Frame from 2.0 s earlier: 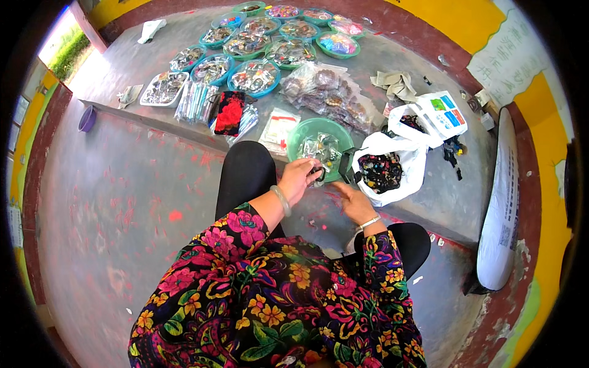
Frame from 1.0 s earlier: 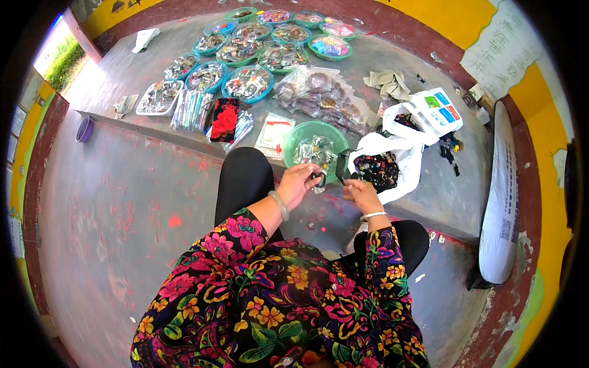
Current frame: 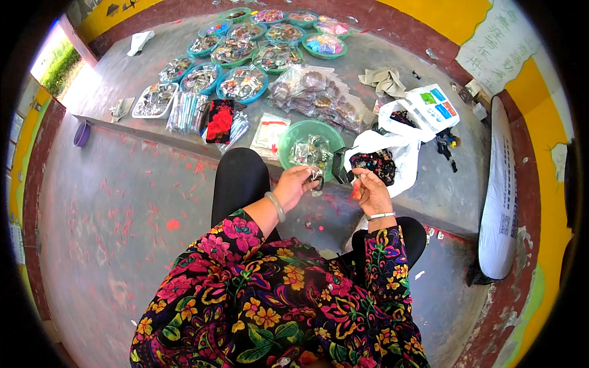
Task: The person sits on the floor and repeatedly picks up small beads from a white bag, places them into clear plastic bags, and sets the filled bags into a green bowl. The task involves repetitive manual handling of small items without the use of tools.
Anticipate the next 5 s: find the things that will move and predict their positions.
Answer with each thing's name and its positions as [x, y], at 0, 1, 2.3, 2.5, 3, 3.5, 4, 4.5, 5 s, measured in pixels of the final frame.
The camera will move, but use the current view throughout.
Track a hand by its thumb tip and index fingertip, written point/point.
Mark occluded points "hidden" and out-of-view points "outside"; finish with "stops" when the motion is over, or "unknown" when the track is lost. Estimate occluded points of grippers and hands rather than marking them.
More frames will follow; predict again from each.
small clear packet with black beaded hair tie: [317, 181] [318, 186] [329, 224] stops
left hand: [309, 170]/[316, 169] [312, 173]/[319, 175] [325, 211]/[331, 209] stops
right hand: [363, 174]/[355, 172] [446, 235]/[442, 232] [337, 216]/[337, 213] [337, 217]/[336, 214] [336, 220]/[336, 208] [339, 221]/[336, 217] [338, 220]/[334, 217] [339, 220]/[336, 215] [340, 217]/[338, 211]

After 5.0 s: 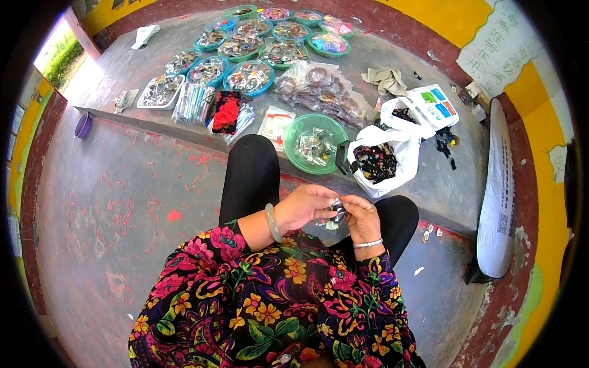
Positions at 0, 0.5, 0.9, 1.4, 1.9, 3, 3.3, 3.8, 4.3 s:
small clear packet with black beaded hair tie: [336, 213] [335, 214] [335, 213] [334, 214] [330, 218] [334, 207] [335, 205] [334, 211] [329, 203]
left hand: [332, 197]/[338, 196] [334, 199]/[338, 199] [335, 199]/[339, 199] [331, 196]/[336, 199] [328, 193]/[336, 197] [333, 192]/[339, 195] [331, 190]/[338, 192] [334, 200]/[334, 204] [329, 186]/[331, 191]
right hand: [346, 203]/[344, 197] [345, 203]/[344, 197] [349, 198]/[347, 195] [345, 203]/[343, 195] [347, 209]/[343, 202] [345, 198]/[346, 198] [346, 198]/[347, 200] [345, 200]/[347, 202] [359, 191]/[351, 196]

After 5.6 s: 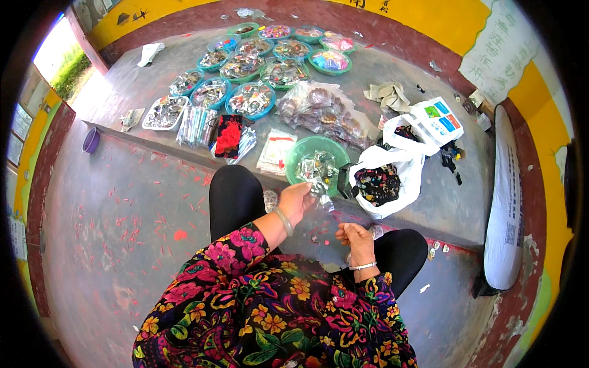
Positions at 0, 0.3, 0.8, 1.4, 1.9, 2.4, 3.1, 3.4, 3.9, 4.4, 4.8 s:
small clear packet with black beaded hair tie: [321, 194] [317, 168] hidden hidden hidden hidden hidden hidden hidden hidden hidden
bundle of clear plastic bags with red strip: [277, 150] [277, 150] [277, 150] [277, 150] [276, 147] [308, 138] [360, 211] [356, 215] [360, 214] [355, 214] [347, 214]
left hand: [308, 183]/[311, 185] [302, 161]/[303, 163] [304, 167]/[310, 170] [274, 150]/[270, 154] [280, 166]/[276, 171] [303, 155]/[302, 159] [336, 218]/[340, 207] [332, 226]/[335, 219] [332, 234]/[334, 231] [292, 184]/[290, 182] [240, 147]/[239, 147]
right hand: [348, 224]/[340, 226] [346, 225]/[339, 227] [337, 231]/[331, 235] [328, 236]/[324, 242] [329, 238]/[323, 242] [346, 219]/[342, 218] [358, 211]/[356, 214] [353, 214]/[351, 217] [350, 216]/[348, 221] [363, 214]/[360, 218] [357, 216]/[357, 218]

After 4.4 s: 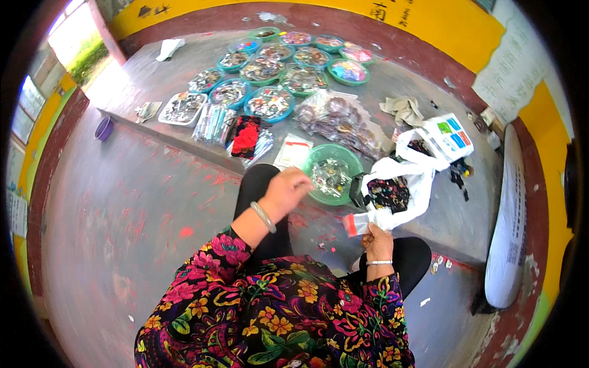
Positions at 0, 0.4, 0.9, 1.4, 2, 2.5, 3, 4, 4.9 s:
bundle of clear plastic bags with red strip: [367, 221] [358, 220] [354, 219] [349, 219] [350, 218] [348, 212] [307, 161] [292, 153] [299, 155]
single clear plastic bag with red strip: hidden hidden hidden hidden hidden [352, 219] [347, 223] [340, 236] [355, 222]
left hand: [309, 187]/[307, 185] [258, 148]/[258, 148] [272, 124]/[269, 122] [327, 173]/[329, 170] [342, 218]/[347, 222] [340, 210]/[345, 213] [298, 159]/[300, 158] [286, 158]/[283, 156] [342, 209]/[345, 212]
right hand: [373, 222]/[370, 226] [367, 224]/[367, 226] [362, 226]/[361, 228] [356, 225]/[353, 230] [361, 222]/[360, 226] [362, 222]/[359, 222] [366, 224]/[363, 226] [356, 229]/[354, 231] [368, 222]/[367, 223]

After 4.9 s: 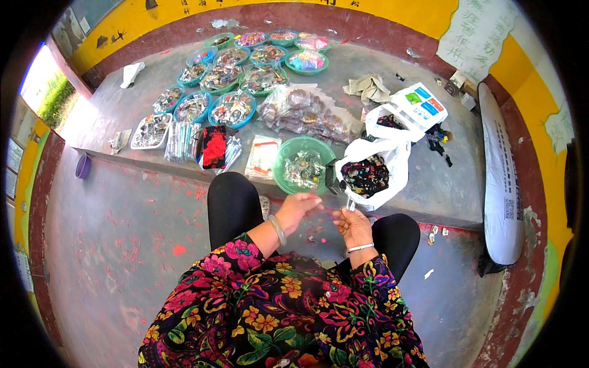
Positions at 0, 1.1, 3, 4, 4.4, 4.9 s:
single clear plastic bag with red strip: [333, 211] [327, 217] [326, 222] stops
left hand: [317, 201]/[321, 202] [322, 211]/[324, 212] [317, 218]/[322, 216] [324, 213]/[322, 217] [327, 216]/[330, 218] [327, 215]/[329, 216]
right hand: [347, 208]/[346, 209] [332, 218]/[332, 217] [335, 224]/[336, 222] [340, 218]/[339, 218] [336, 220]/[336, 220] [340, 215]/[339, 216]

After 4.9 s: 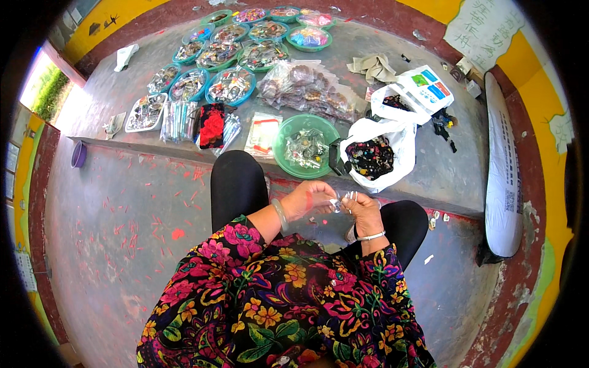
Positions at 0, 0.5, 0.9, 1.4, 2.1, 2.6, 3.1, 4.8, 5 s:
single clear plastic bag with red strip: [328, 202] [331, 205] [324, 202] [325, 202] [337, 200] [347, 193] [343, 182] [335, 208] [331, 209]
left hand: [332, 198]/[334, 199] [334, 207]/[331, 201] [330, 202]/[329, 197] [331, 205]/[330, 200] [328, 192]/[333, 189] [335, 206]/[346, 189] [328, 192]/[332, 183] [329, 206]/[335, 202] [328, 206]/[335, 201]
right hand: [345, 198]/[344, 199] [348, 193]/[343, 196] [333, 211]/[333, 198] [333, 210]/[333, 203] [346, 200]/[346, 196] [348, 197]/[344, 194] [362, 195]/[366, 183] [343, 207]/[341, 201] [341, 208]/[339, 203]

